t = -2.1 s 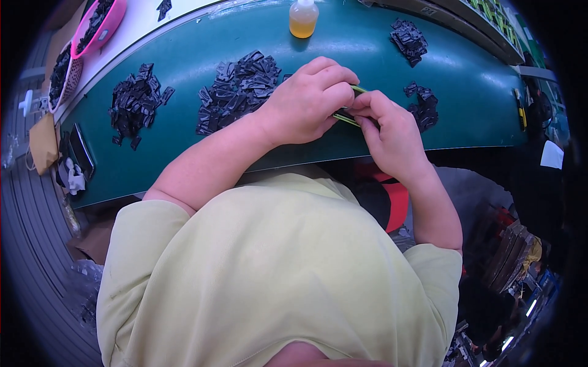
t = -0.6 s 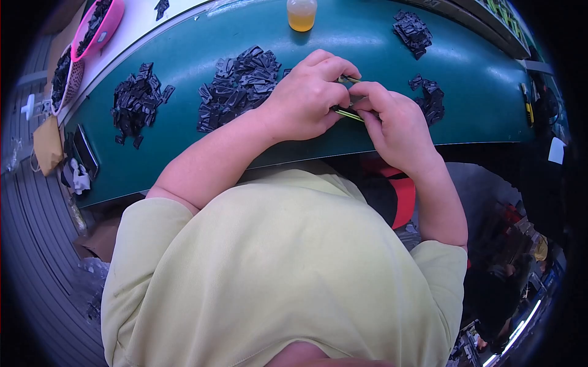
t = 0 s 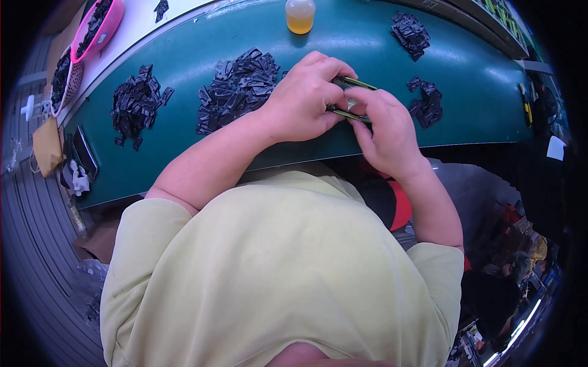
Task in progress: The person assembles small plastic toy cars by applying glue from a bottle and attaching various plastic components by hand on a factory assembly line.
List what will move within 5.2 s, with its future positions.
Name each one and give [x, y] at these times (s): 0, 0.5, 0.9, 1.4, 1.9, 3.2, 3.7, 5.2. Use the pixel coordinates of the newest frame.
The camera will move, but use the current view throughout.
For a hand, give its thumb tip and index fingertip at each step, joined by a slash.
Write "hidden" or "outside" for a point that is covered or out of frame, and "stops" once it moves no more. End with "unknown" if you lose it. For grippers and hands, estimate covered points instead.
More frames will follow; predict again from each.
green toy car body: [351, 101] [350, 102] [353, 98] [355, 104] [353, 98] [351, 126] [351, 136] [346, 142]
left hand: [338, 112]/[341, 106] [335, 112]/[339, 107] [337, 110]/[338, 106] [337, 116]/[339, 111] [339, 118]/[345, 108] [350, 74]/[340, 93] [355, 89]/[343, 104] [355, 95]/[351, 106]
right hand: [355, 120]/[351, 96] [354, 118]/[348, 85] [364, 121]/[361, 97] [356, 126]/[357, 118] [368, 118]/[361, 110] [361, 99]/[362, 92] [359, 110]/[360, 108] [365, 122]/[368, 114]

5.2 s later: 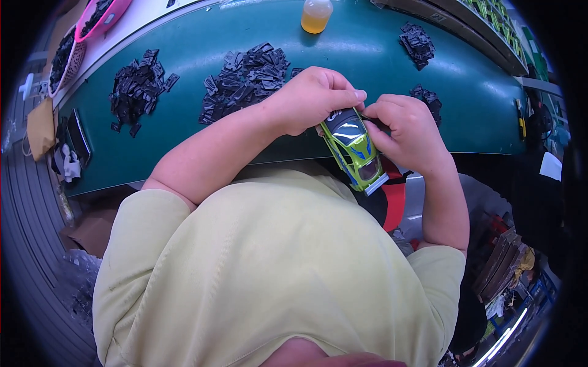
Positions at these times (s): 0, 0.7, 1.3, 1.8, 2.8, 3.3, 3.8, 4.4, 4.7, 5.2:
green toy car body: [349, 143] [346, 139] [361, 108] [364, 100] [357, 90] [356, 89] [365, 97] [366, 112] [364, 142] [358, 154]
left hand: [362, 98]/[356, 108] [361, 91]/[355, 100] [342, 51]/[351, 67] [338, 50]/[348, 64] [338, 43]/[319, 58] [343, 51]/[317, 65] [349, 58]/[323, 67] [357, 64]/[340, 77] [364, 83]/[350, 96] [369, 97]/[363, 108]
right hand: [369, 125]/[372, 118] [367, 119]/[369, 114] [386, 111]/[382, 89] [367, 130]/[372, 100] [339, 121]/[344, 112] [336, 119]/[342, 116] [358, 121]/[340, 129] [373, 122]/[367, 104] [367, 113]/[367, 101] [365, 129]/[367, 120]

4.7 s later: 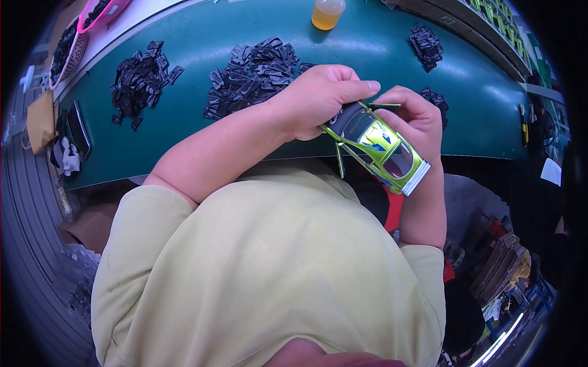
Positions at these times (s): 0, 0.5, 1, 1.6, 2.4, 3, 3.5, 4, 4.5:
green toy car body: [373, 142] [366, 153] [363, 156] [363, 147] [368, 151] [369, 149] [370, 122] [357, 155] [368, 156]
left hand: [376, 83]/[361, 95] [379, 96]/[372, 107] [378, 101]/[370, 107] [379, 89]/[367, 103] [380, 92]/[372, 104] [377, 87]/[371, 100] [367, 63]/[360, 74] [380, 106]/[371, 107] [380, 95]/[379, 105]
right hand: [377, 113]/[377, 101] [374, 129]/[376, 120] [375, 129]/[375, 121] [387, 119]/[389, 114] [390, 131]/[387, 116] [380, 122]/[380, 111] [393, 168]/[387, 97] [379, 141]/[370, 128] [402, 120]/[394, 104]

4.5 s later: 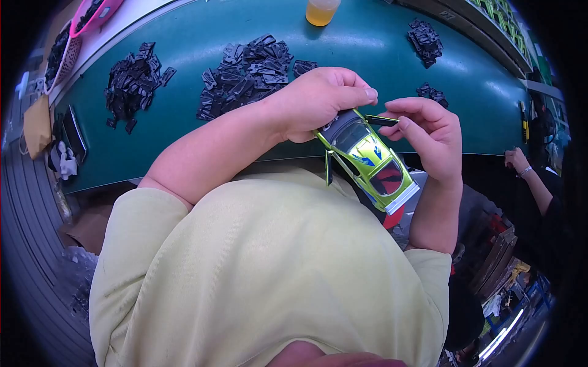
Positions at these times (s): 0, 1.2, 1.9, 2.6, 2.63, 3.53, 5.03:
green toy car body: [364, 156] [341, 103] [331, 87] [326, 82] [327, 82] [308, 103] [259, 105]
yellow and black pliers: [525, 122] [525, 122] [525, 122] [514, 111] [510, 107] [513, 157] [316, 161]
left hand: [376, 92]/[375, 103] [345, 74]/[349, 70] [333, 57]/[338, 54] [324, 50]/[325, 44] [325, 49]/[326, 45] [305, 63]/[315, 72] [288, 81]/[283, 96]
right hand: [400, 118]/[391, 101] [362, 97]/[368, 92] [495, 85]/[499, 87] [511, 116]/[514, 117] [508, 114]/[511, 115] [504, 185]/[511, 134] [382, 190]/[355, 170]

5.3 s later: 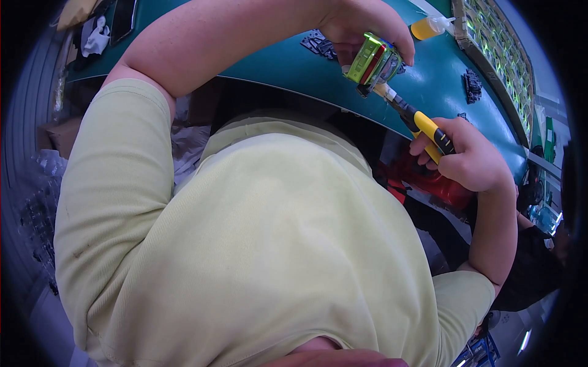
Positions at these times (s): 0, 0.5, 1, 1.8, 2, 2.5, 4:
green toy car body: [375, 62] [377, 64] [360, 40] [393, 55] [425, 78] [429, 103] [418, 127]
yellow and black pliers: [415, 119] [411, 117] [402, 147] [493, 154] [499, 155] stops
left hand: [405, 55]/[386, 61] [412, 63]/[395, 68] [396, 35]/[391, 48] [422, 43]/[412, 58] [442, 55]/[442, 75] [432, 71]/[438, 90] [413, 73]/[424, 83]
right hand: [441, 163]/[420, 148] [431, 154]/[417, 136] [422, 193]/[400, 153] [484, 158]/[487, 160] [492, 153]/[500, 160] [450, 115]/[452, 107] [427, 104]/[433, 101]

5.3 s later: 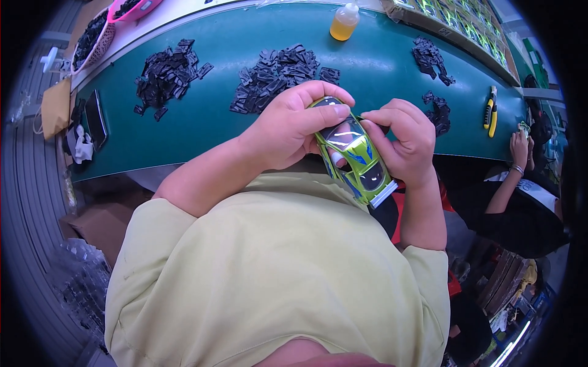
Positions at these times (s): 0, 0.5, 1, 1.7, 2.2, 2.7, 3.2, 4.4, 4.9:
green toy car body: [350, 150] [346, 148] [345, 156] [351, 153] [349, 157] [335, 135] [338, 149] [363, 103] [383, 93]
left hand: [341, 107]/[351, 101] [342, 113]/[351, 105] [337, 97]/[350, 100] [337, 92]/[351, 97] [340, 96]/[353, 98] [316, 75]/[330, 78] [329, 87]/[341, 95] [342, 58]/[349, 58] [357, 65]/[360, 55]
right hand: [366, 126]/[368, 117] [365, 128]/[363, 118] [370, 128]/[364, 117] [370, 128]/[375, 124] [364, 129]/[366, 121] [366, 136]/[350, 116] [361, 132]/[355, 112] [362, 132]/[380, 94] [394, 124]/[405, 82]

